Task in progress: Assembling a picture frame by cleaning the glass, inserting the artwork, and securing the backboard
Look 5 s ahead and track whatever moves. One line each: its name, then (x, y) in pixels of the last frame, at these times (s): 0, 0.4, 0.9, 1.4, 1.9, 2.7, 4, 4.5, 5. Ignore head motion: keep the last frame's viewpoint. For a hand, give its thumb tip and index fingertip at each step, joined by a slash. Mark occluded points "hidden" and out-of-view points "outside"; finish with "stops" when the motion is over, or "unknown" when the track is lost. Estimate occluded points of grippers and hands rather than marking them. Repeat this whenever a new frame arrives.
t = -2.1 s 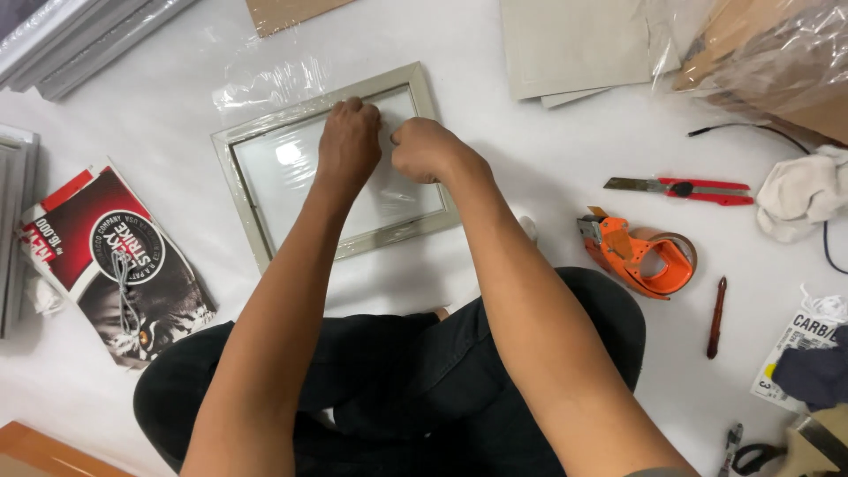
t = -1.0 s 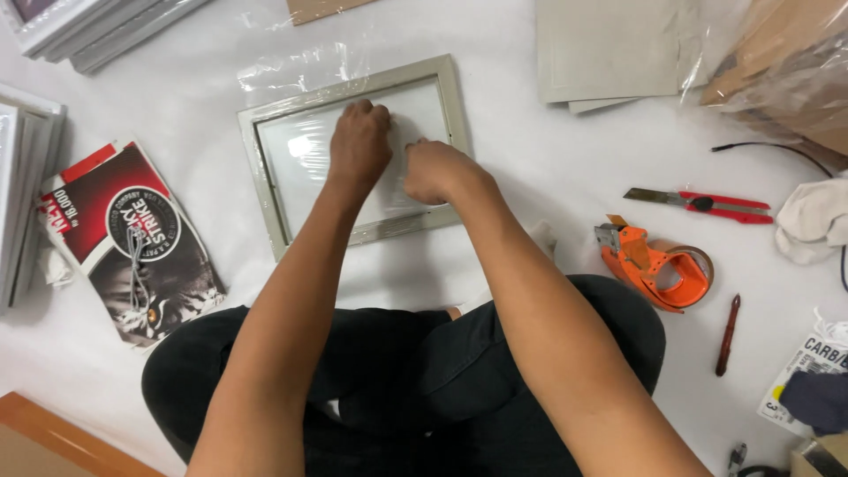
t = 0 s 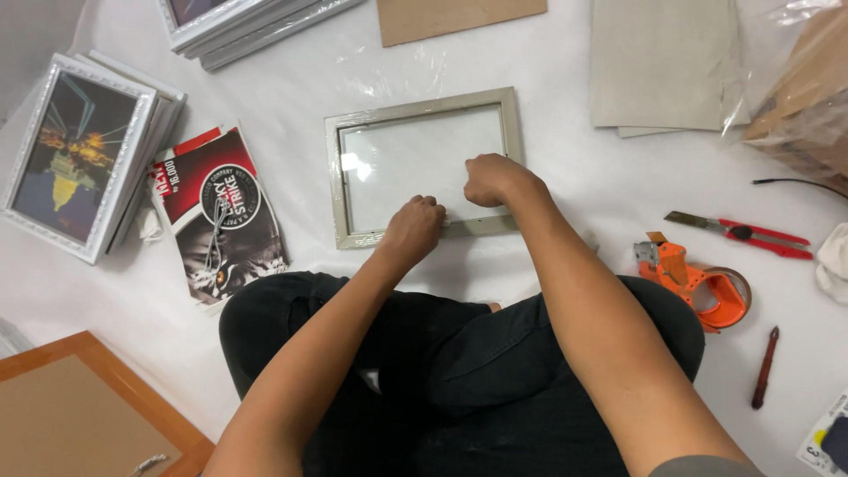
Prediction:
small white wiping tissue: hidden hidden (434, 111) hidden hidden hidden (386, 125) hidden hidden
left hand: (433, 221)/(436, 221) (424, 170)/(426, 167) (417, 114)/(421, 119) (412, 200)/(415, 199) (408, 186)/(411, 180) (394, 165)/(394, 163) (367, 130)/(374, 133) (366, 220)/(368, 219) (358, 222)/(358, 219)

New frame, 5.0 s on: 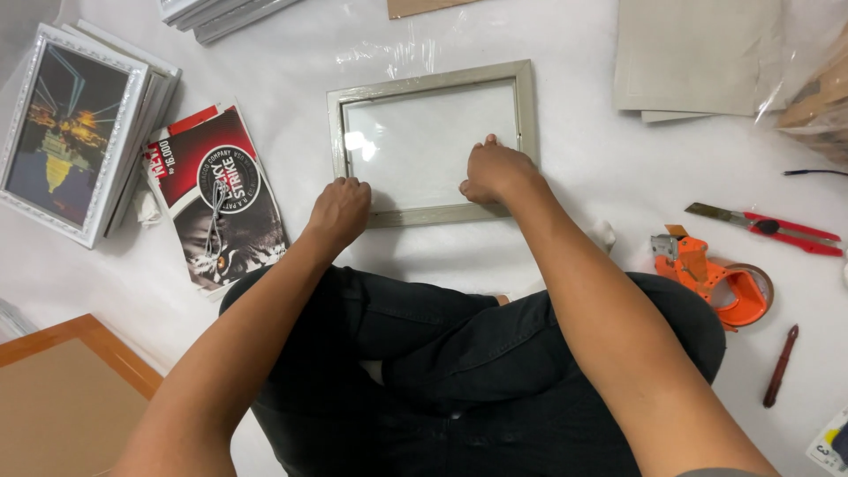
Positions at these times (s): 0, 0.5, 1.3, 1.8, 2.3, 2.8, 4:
small white wiping tissue: hidden hidden (383, 115) (482, 96) hidden hidden (487, 103)
left hand: (357, 206)/(356, 203) (359, 163)/(358, 158) (371, 117)/(373, 126) (474, 97)/(465, 109) (471, 102)/(475, 112) (352, 136)/(352, 137) (479, 103)/(478, 107)
right hand: (470, 184)/(483, 154) (469, 182)/(482, 146) (476, 185)/(482, 149) (484, 192)/(486, 153) (473, 191)/(487, 154) (456, 194)/(477, 155) (427, 188)/(441, 162)

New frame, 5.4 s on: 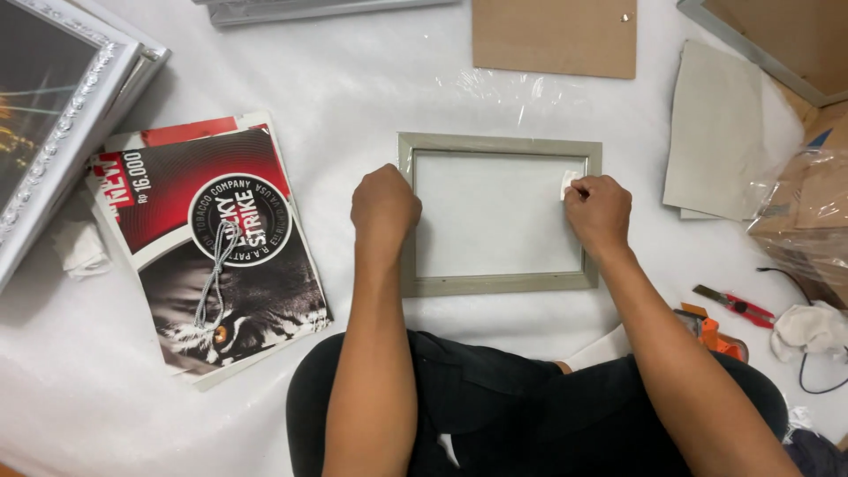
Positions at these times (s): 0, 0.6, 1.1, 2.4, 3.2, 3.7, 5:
small white wiping tissue: (568, 183) (415, 189) (558, 197) (561, 223) (417, 230) (574, 237) (586, 226)
left hand: (407, 206)/(396, 196) (403, 206)/(391, 185) (387, 205)/(377, 186) (409, 200)/(384, 185) (424, 197)/(392, 174) (421, 195)/(386, 173) (425, 185)/(393, 167)
right hand: (571, 191)/(573, 190) (417, 213)/(422, 207) (556, 212)/(558, 212) (564, 237)/(564, 241) (420, 248)/(416, 249) (577, 250)/(576, 256) (587, 241)/(585, 245)

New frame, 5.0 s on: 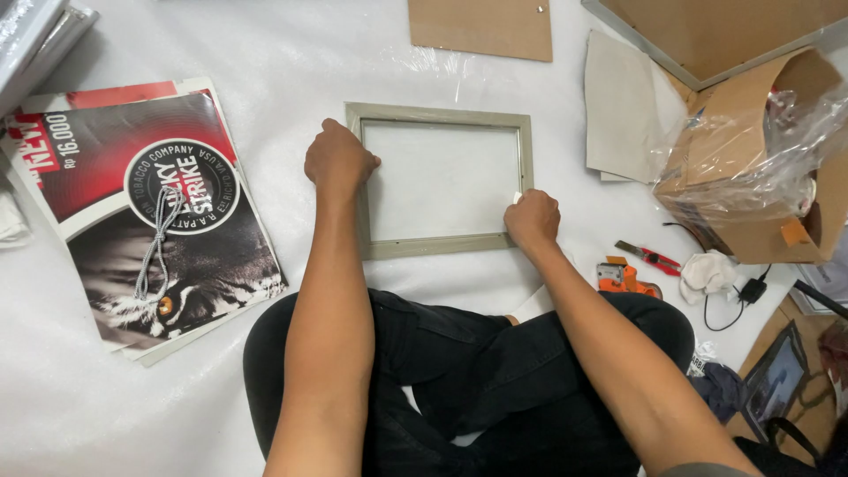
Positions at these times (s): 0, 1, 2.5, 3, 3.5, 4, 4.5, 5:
small white wiping tissue: (517, 197) (475, 181) (484, 143) (474, 123) (370, 121) (479, 145) (385, 217) (358, 125)
left hand: (373, 160)/(338, 142) (358, 179)/(319, 160) (354, 152)/(326, 148) (368, 142)/(345, 129) (359, 142)/(339, 133) (358, 153)/(328, 142) (349, 152)/(325, 139) (349, 165)/(333, 142)
right hand: (518, 210)/(517, 215) (479, 195)/(480, 197) (487, 157)/(486, 163) (473, 137)/(474, 144) (377, 135)/(378, 138) (483, 159)/(482, 158) (398, 220)/(387, 219) (372, 128)/(364, 129)

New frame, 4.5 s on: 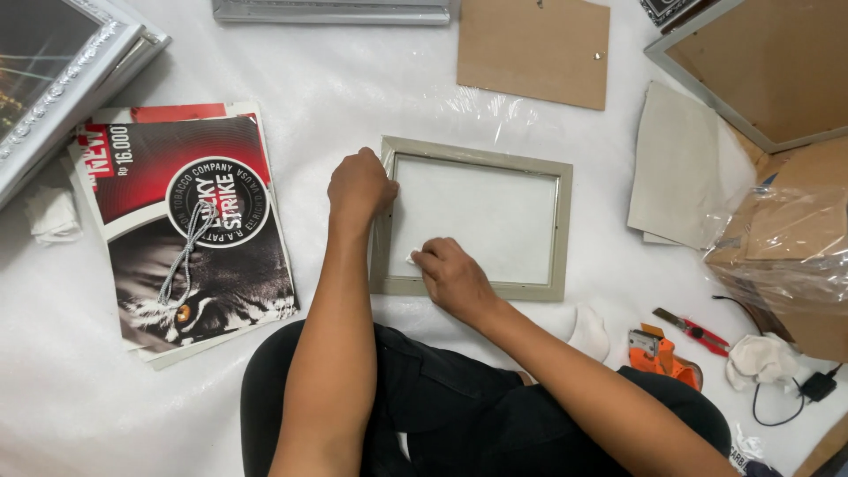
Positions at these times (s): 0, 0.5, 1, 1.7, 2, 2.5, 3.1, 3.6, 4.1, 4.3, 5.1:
small white wiping tissue: (413, 257) (401, 165) (404, 258) (389, 267) (388, 279) (402, 251) (421, 172) (423, 206) (418, 276) (420, 247) (431, 188)
left hand: (388, 190)/(368, 175) (387, 202)/(376, 178) (385, 205)/(377, 181) (384, 203)/(377, 177) (388, 202)/(380, 178) (391, 199)/(382, 177) (405, 206)/(390, 177) (405, 208)/(390, 179) (400, 205)/(379, 174) (400, 203)/(378, 174) (390, 196)/(374, 173)
right hand: (426, 262)/(415, 260) (415, 169)/(407, 169) (414, 261)/(404, 263) (400, 262)/(387, 264) (398, 275)/(388, 280) (413, 253)/(403, 253) (433, 172)/(426, 171) (433, 202)/(423, 201) (428, 275)/(418, 277) (432, 247)/(422, 247) (442, 186)/(433, 186)

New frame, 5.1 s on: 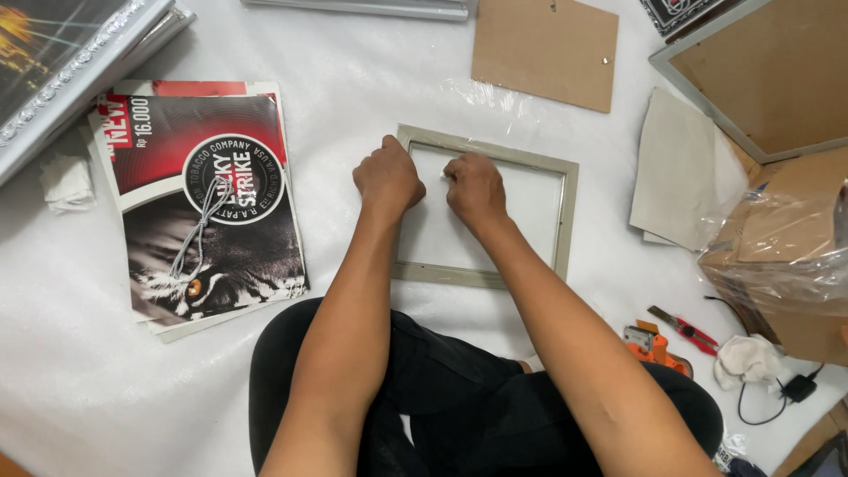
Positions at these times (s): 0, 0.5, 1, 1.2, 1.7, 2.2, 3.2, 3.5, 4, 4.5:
small white wiping tissue: (445, 176) (428, 266) (449, 205) (456, 182) (457, 184) hidden hidden hidden hidden hidden
left hand: (405, 183)/(389, 160) (435, 196)/(437, 177) (451, 201)/(442, 200) (447, 198)/(445, 195) (439, 206)/(442, 192) (430, 237)/(438, 223) (431, 193)/(433, 190) (432, 146)/(433, 147) (435, 162)/(430, 161) (442, 259)/(435, 265)
right hand: (455, 175)/(447, 175) (444, 269)/(431, 271) (462, 208)/(454, 212) (465, 178)/(457, 182) (466, 184)/(458, 185) (456, 267)/(444, 256) (455, 272)/(460, 265) (465, 265)/(463, 267) (461, 280)/(459, 278) (465, 287)/(459, 283)

